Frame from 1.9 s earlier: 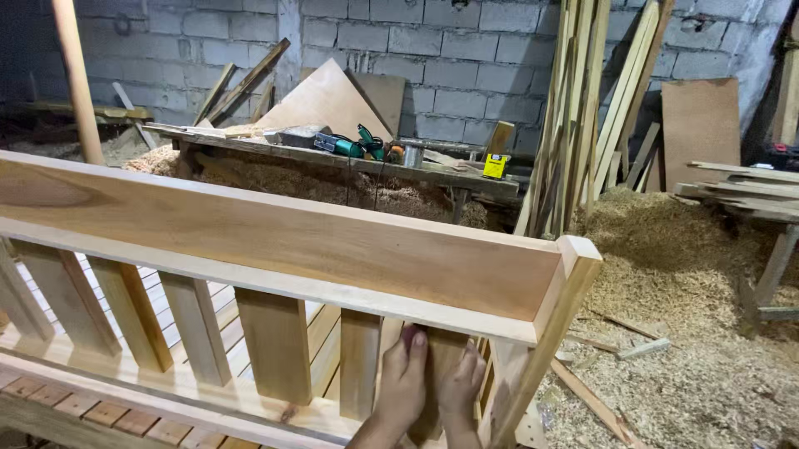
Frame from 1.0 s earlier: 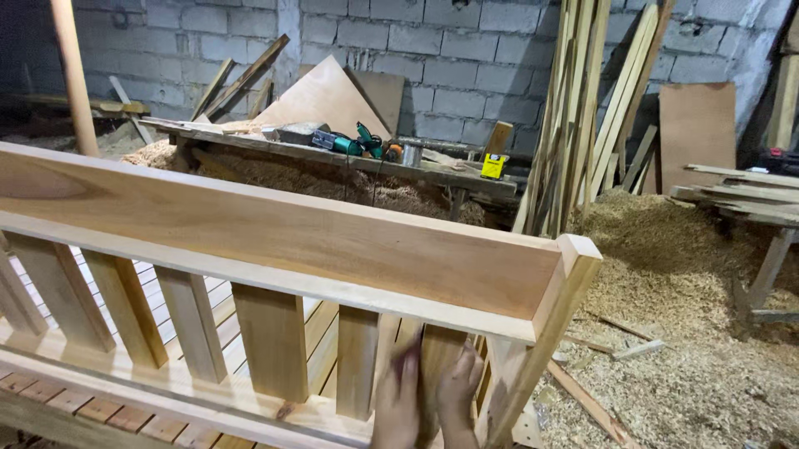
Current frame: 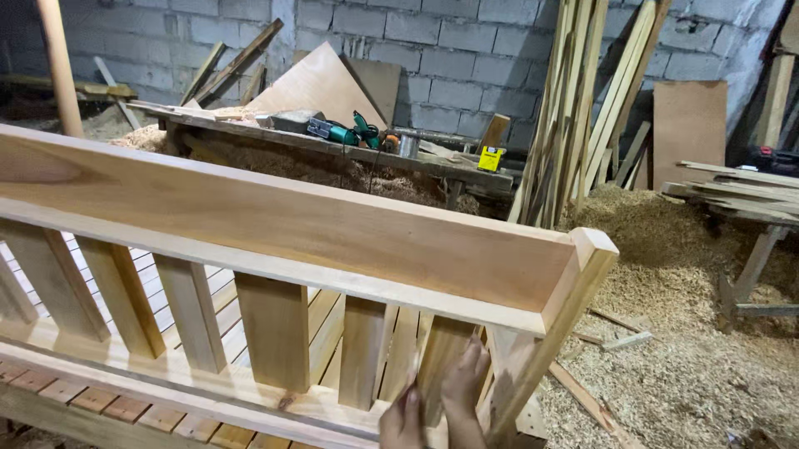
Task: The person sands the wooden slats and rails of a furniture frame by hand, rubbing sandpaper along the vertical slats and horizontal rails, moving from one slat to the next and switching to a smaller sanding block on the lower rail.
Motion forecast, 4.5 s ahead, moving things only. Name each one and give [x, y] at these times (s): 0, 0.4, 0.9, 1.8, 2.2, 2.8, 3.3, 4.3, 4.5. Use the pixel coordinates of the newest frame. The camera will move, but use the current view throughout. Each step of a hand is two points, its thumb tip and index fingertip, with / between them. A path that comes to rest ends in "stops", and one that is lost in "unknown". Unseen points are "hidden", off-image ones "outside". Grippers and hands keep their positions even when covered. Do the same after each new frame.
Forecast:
dark red sandpaper piece: [409, 388] [408, 385] [418, 349] [428, 332] [432, 323] [370, 407] [410, 333] [389, 380] [410, 338]
left hand: [420, 354]/[429, 342] [420, 356]/[423, 339] [425, 347]/[426, 328] [430, 341]/[435, 335] [437, 329]/[438, 317] [368, 378]/[369, 376] [378, 289]/[370, 281] [383, 292]/[384, 284] [382, 294]/[385, 285]
right hand: [478, 331]/[476, 323] [469, 333]/[478, 313] [470, 341]/[484, 316] [471, 336]/[485, 318] [475, 336]/[488, 316] [407, 396]/[435, 357] [398, 340]/[416, 310] [382, 349]/[400, 320] [388, 344]/[405, 317]

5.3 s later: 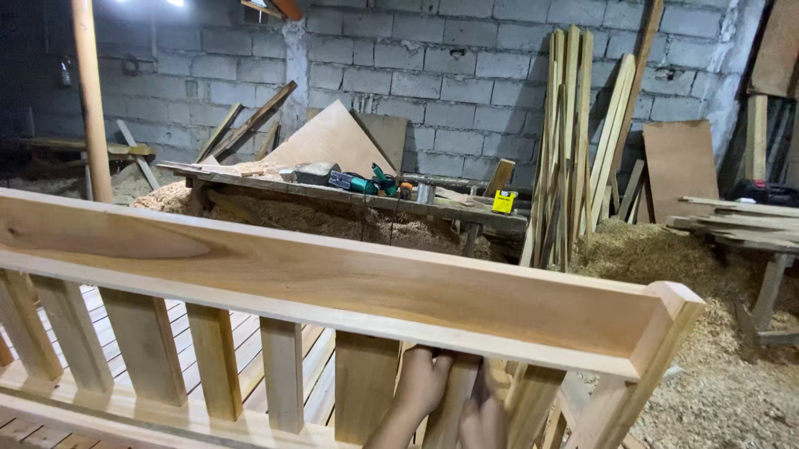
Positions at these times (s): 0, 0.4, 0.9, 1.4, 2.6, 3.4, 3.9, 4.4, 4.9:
dark red sandpaper piece: [481, 380] [479, 375] [475, 378] [462, 426] [479, 382] [477, 364] [478, 373] [477, 386] [462, 440]
right hand: [459, 379]/[471, 345] [456, 380]/[470, 357] [460, 388]/[471, 352] [462, 421]/[473, 372] [466, 380]/[484, 339] [470, 401]/[485, 355] [464, 416]/[484, 369] [460, 416]/[481, 371] [458, 435]/[469, 390]

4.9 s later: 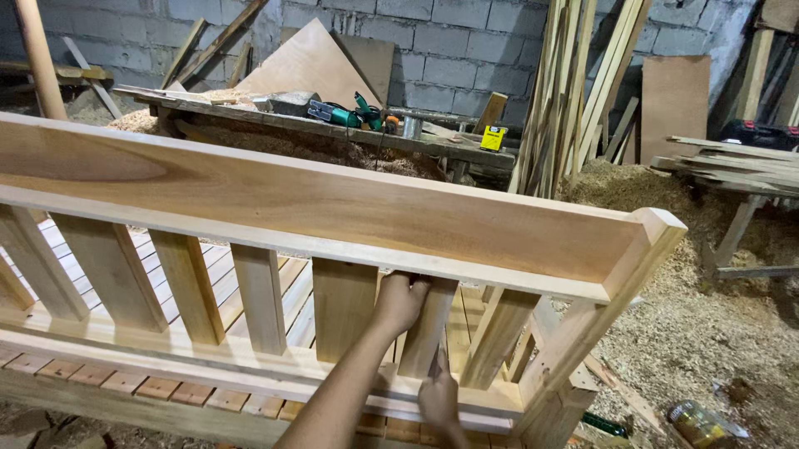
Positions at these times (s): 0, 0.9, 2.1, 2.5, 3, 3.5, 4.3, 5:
dark red sandpaper piece: [438, 360] [360, 312] [406, 295] [403, 301] [399, 331] [392, 357] [404, 339] [397, 310]
left hand: [428, 276]/[425, 263] [371, 324]/[371, 335] [412, 301]/[416, 290] [407, 309]/[412, 296] [401, 320]/[402, 300] [402, 326]/[405, 306] [415, 340]/[402, 311] [409, 310]/[419, 309]
right hand: [435, 356]/[446, 317] [467, 312]/[461, 303] [449, 311]/[423, 310] [451, 310]/[425, 313] [452, 306]/[431, 325] [452, 308]/[427, 317] [453, 315]/[431, 324] [453, 315]/[433, 328]

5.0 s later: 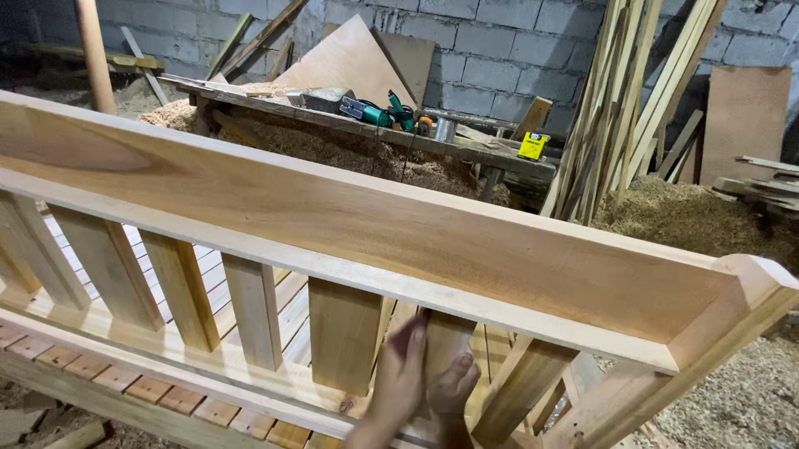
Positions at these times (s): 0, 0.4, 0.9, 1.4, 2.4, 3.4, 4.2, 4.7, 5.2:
dark red sandpaper piece: [407, 334] [409, 335] [399, 353] [403, 331] [420, 344] [407, 413] [438, 328] [425, 335] [432, 320]
left hand: [419, 336]/[432, 335] [417, 337]/[429, 337] [410, 351]/[411, 337] [413, 344]/[421, 331] [428, 360]/[429, 329] [393, 406]/[387, 354] [396, 295]/[392, 290] [390, 287]/[382, 304] [363, 283]/[371, 273]
right hand: [471, 345]/[446, 356] [474, 341]/[453, 356] [475, 342]/[457, 352] [474, 343]/[465, 344] [483, 340]/[469, 343] [417, 421]/[423, 387] [429, 328]/[434, 306] [414, 339]/[439, 303] [406, 332]/[421, 309]

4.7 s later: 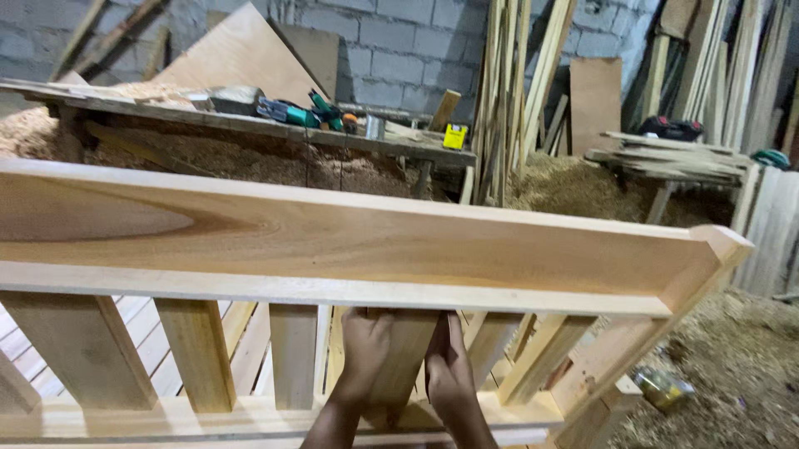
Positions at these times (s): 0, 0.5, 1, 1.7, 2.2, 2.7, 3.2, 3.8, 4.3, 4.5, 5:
dark red sandpaper piece: [442, 333] [439, 317] [427, 332] [418, 359] [443, 323] [427, 337] [431, 336] [435, 335] [419, 389] [446, 331] [429, 336]
left hand: [404, 296]/[394, 314] [392, 299]/[383, 287] [380, 304]/[376, 293] [375, 304]/[368, 297] [380, 304]/[373, 303] [379, 307]/[374, 303] [383, 306]/[376, 302] [384, 309]/[379, 302] [395, 305]/[389, 297] [394, 303]/[393, 294] [374, 306]/[368, 292]
right hand: [434, 339]/[446, 301] [420, 334]/[424, 309] [416, 339]/[420, 318] [418, 346]/[413, 336] [428, 333]/[421, 322] [424, 347]/[430, 322] [413, 357]/[412, 345] [426, 348]/[429, 337] [408, 383]/[412, 365] [430, 343]/[429, 328] [420, 363]/[420, 332]

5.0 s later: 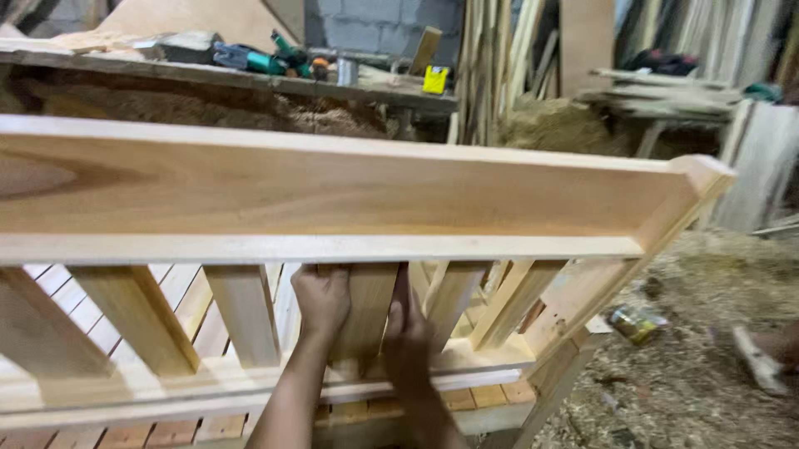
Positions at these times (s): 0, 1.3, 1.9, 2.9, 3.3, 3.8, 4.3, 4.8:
dark red sandpaper piece: [402, 288] [376, 374] [379, 301] [404, 258] [405, 257] [401, 277] [393, 315] [392, 325]
left hand: [341, 261]/[336, 247] [324, 250]/[311, 232] [321, 252]/[318, 239] [348, 245]/[340, 234] [346, 244]/[337, 234] [344, 246]/[338, 235] [349, 244]/[343, 234] [346, 247]/[326, 237]
right hand: [392, 316]/[393, 285] [366, 372]/[361, 356] [375, 318]/[365, 321] [397, 291]/[405, 265] [395, 289]/[394, 269] [398, 274]/[406, 233] [393, 317]/[392, 283] [390, 344]/[389, 307]

